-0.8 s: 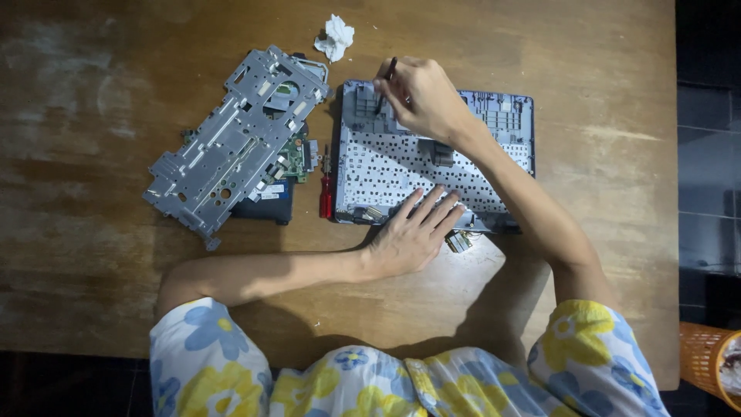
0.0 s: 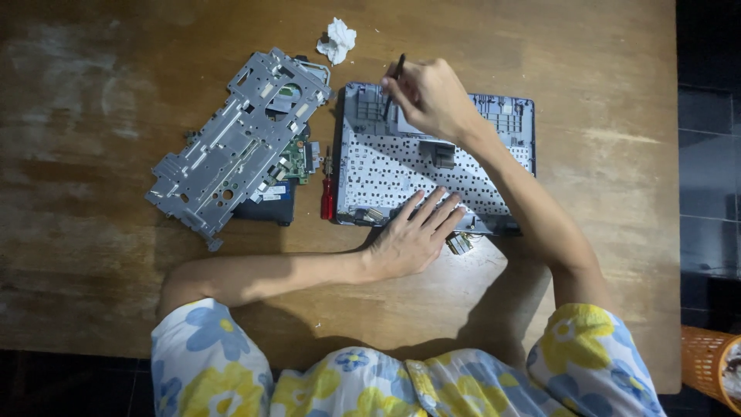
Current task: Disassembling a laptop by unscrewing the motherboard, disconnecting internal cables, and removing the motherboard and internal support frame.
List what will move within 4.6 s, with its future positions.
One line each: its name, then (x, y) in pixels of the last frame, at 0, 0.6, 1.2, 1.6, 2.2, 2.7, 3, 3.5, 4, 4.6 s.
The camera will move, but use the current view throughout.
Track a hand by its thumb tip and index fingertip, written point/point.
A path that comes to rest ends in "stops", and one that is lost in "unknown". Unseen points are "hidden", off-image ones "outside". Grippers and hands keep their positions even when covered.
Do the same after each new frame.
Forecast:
thin black cleaning brush: (394, 86) (395, 83) (392, 77) (394, 77) (395, 76) (393, 73) (394, 73) (396, 77) (401, 70) (408, 66)
right hand: (384, 81)/(389, 97) (388, 79)/(392, 88) (389, 77)/(389, 80) (389, 76)/(383, 81) (384, 72)/(387, 83) (391, 71)/(386, 73) (389, 72)/(388, 74) (396, 77)/(391, 82) (396, 67)/(393, 72) (406, 69)/(398, 69)

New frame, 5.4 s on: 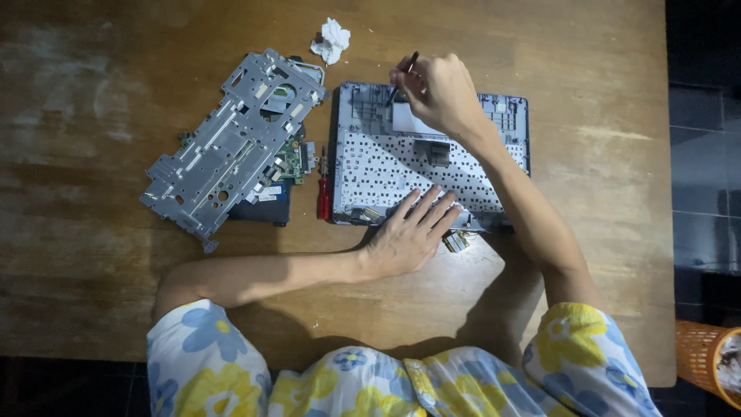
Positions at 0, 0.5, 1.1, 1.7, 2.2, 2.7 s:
thin black cleaning brush: (402, 79) (402, 67) (411, 71) (406, 82) (403, 93) (399, 103)
right hand: (396, 75)/(399, 83) (399, 69)/(389, 68) (406, 68)/(401, 74) (401, 81)/(399, 86) (388, 90)/(400, 109) (385, 99)/(391, 113)

